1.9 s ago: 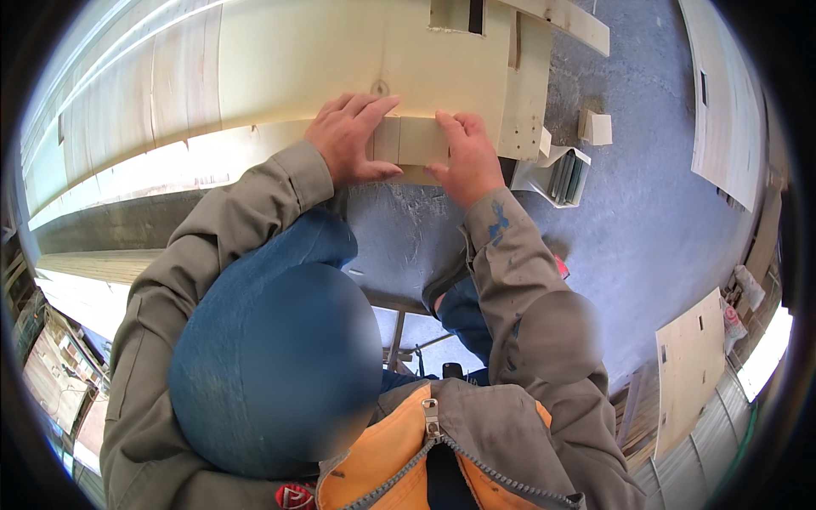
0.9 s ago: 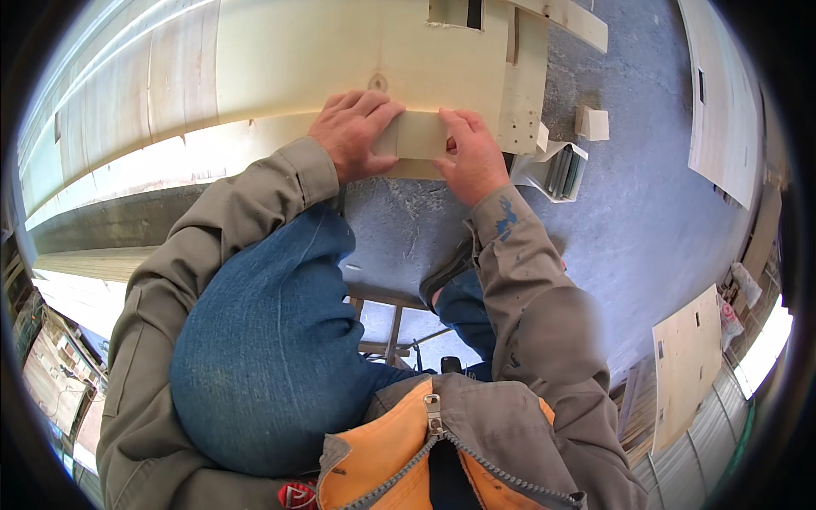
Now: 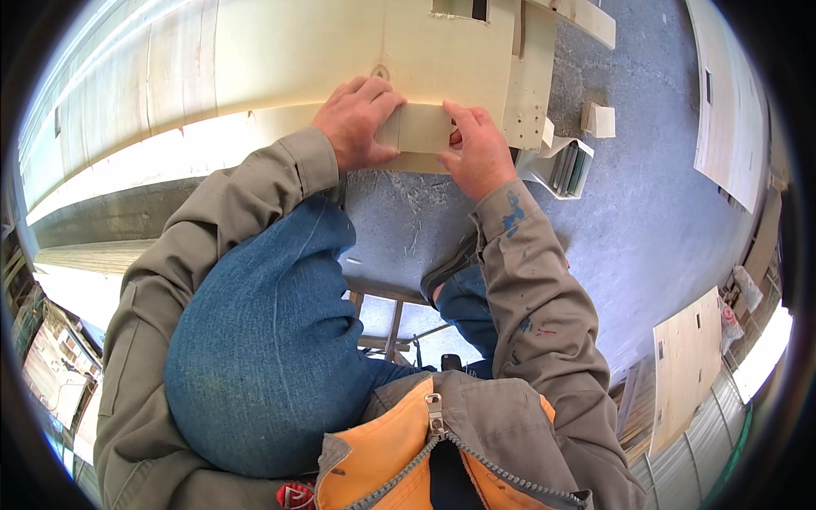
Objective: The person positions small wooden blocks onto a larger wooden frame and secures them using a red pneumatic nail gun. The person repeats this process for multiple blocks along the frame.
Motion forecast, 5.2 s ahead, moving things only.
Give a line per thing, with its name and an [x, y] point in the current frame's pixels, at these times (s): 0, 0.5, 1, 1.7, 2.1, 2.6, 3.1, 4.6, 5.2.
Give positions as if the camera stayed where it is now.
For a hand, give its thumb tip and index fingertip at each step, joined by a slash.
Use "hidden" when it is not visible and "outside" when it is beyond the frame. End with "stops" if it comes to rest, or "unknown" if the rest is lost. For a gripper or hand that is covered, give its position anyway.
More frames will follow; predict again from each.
red pneumatic nail gun: [565, 265] [565, 265] [565, 265] [565, 265] [544, 265] [549, 264] [628, 293] [462, 180] [462, 180]
right hand: [441, 155]/[445, 107] [440, 151]/[442, 108] [489, 164]/[512, 119] [541, 268]/[549, 262] [529, 272]/[536, 273] [529, 266]/[532, 265] [612, 260]/[624, 245] [448, 191]/[454, 186] [443, 192]/[450, 185]

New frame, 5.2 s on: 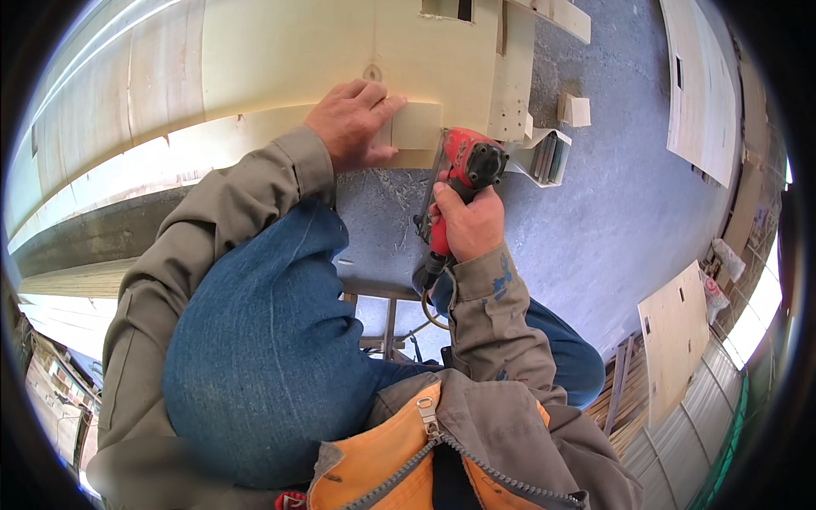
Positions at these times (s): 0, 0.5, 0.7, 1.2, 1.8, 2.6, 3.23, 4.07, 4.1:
red pneumatic nail gun: [460, 172] [464, 172] [466, 175] [410, 181] [409, 195] [401, 196] [402, 193] [426, 201] [429, 201]
right hand: [436, 185]/[442, 179] [440, 184]/[446, 182] [439, 190]/[448, 175] [379, 215]/[395, 189] [378, 228]/[391, 205] [375, 228]/[391, 195] [374, 226]/[389, 193] [392, 228]/[408, 206] [395, 227]/[412, 204]

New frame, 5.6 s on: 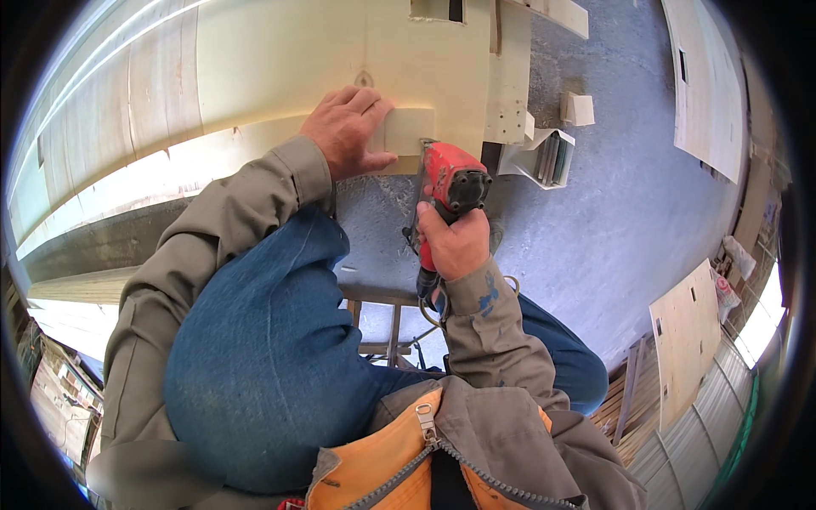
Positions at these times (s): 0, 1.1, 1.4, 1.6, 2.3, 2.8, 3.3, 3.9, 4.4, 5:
long pale wooden strip: [219, 152] [218, 149] [218, 149] [309, 136] [311, 138] [314, 143] stops
red pneumatic nail gun: [449, 186] [452, 185] [452, 185] [448, 184] [442, 183] [404, 164] [395, 164] [388, 165] [384, 165] [394, 174]
left hand: [385, 154]/[389, 103] [368, 156]/[394, 113] [359, 99]/[433, 90] [350, 98]/[430, 101] [356, 99]/[433, 110] [354, 97]/[427, 110] [359, 96]/[431, 110] stops
right hand: [420, 207]/[425, 191] [425, 209]/[429, 192] [423, 214]/[432, 199] [418, 212]/[428, 195] [407, 215]/[421, 192] [370, 199]/[386, 168] [367, 202]/[381, 166] [362, 208]/[390, 159] [357, 206]/[391, 156] [363, 214]/[389, 169]

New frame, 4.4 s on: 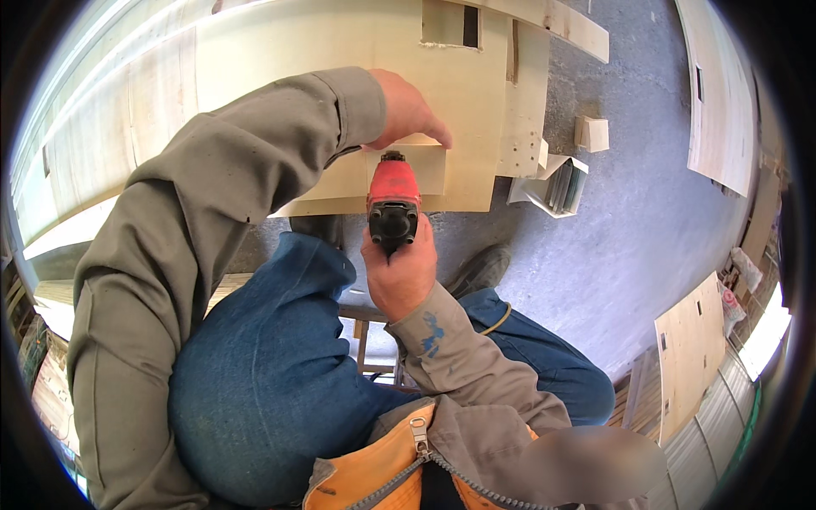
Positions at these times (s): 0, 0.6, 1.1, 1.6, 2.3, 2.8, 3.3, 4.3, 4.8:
red pneumatic nail gun: [393, 203] [403, 211] [402, 214] [400, 214] [406, 224] [402, 227] [397, 224] [402, 236] [399, 237]
right hand: [366, 243]/[400, 194] [371, 251]/[397, 206] [372, 254]/[395, 210] [373, 257]/[395, 209] [378, 261]/[394, 225] [375, 265]/[394, 225] [371, 267]/[393, 222] [378, 265]/[392, 238] [374, 273]/[393, 236]

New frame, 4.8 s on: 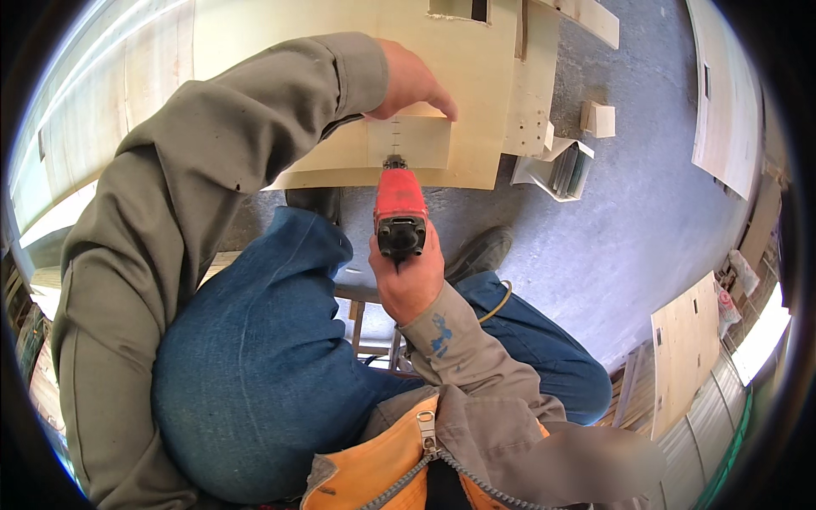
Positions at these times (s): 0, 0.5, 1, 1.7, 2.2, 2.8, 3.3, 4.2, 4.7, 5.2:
long pale wooden strip: [319, 156] [321, 155] [191, 168] [204, 178] [176, 178] [200, 132] [201, 129] [207, 128] stops
small wooden block: [423, 142] [424, 142] [424, 141] [424, 163] [435, 148] [429, 111] [426, 111] [432, 116] stops
red pneumatic nail gun: [399, 212] [407, 231] [439, 251] [459, 248] [468, 257] [463, 245] [447, 215] [409, 153] stops
left hand: [379, 95]/[451, 114] [378, 94]/[451, 114] [316, 158]/[341, 93] [303, 181]/[324, 146] [300, 161]/[301, 140] [338, 133]/[350, 86] [347, 85]/[357, 48] [347, 95]/[356, 57] stops
right hand: [373, 249]/[394, 211] [384, 262]/[394, 238] [407, 283]/[423, 254] [427, 272]/[435, 253] [438, 283]/[444, 255] [431, 275]/[438, 247] [411, 254]/[425, 225] [372, 197]/[400, 151] [370, 196]/[401, 149] [377, 195]/[395, 158]

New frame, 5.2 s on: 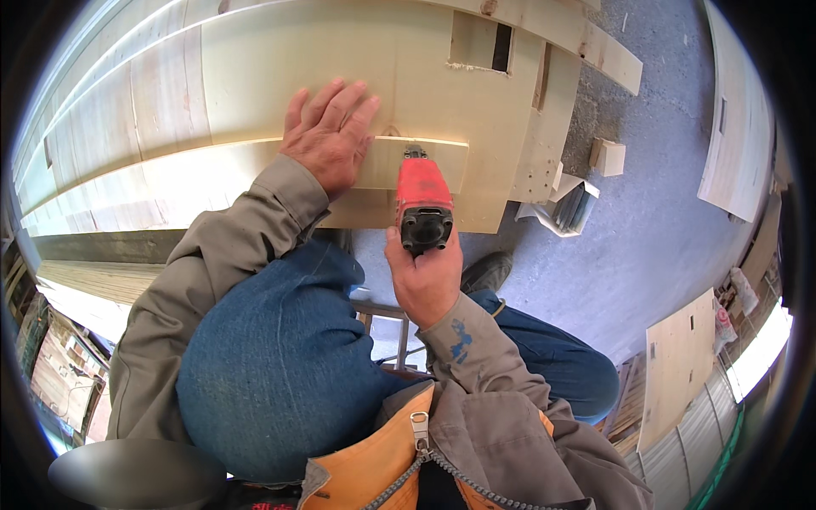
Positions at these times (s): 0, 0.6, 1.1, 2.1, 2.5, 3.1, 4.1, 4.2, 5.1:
red pneumatic nail gun: [423, 203] [420, 214] [418, 212] [421, 211] [418, 220] [417, 220] [417, 222] [416, 229] [414, 231]
right hand: [390, 244]/[407, 208] [388, 254]/[411, 214] [386, 252]/[417, 207] [386, 251]/[412, 208] [386, 258]/[410, 217] [386, 258]/[408, 216] [388, 255]/[405, 227] [389, 256]/[403, 236] [382, 266]/[410, 225]

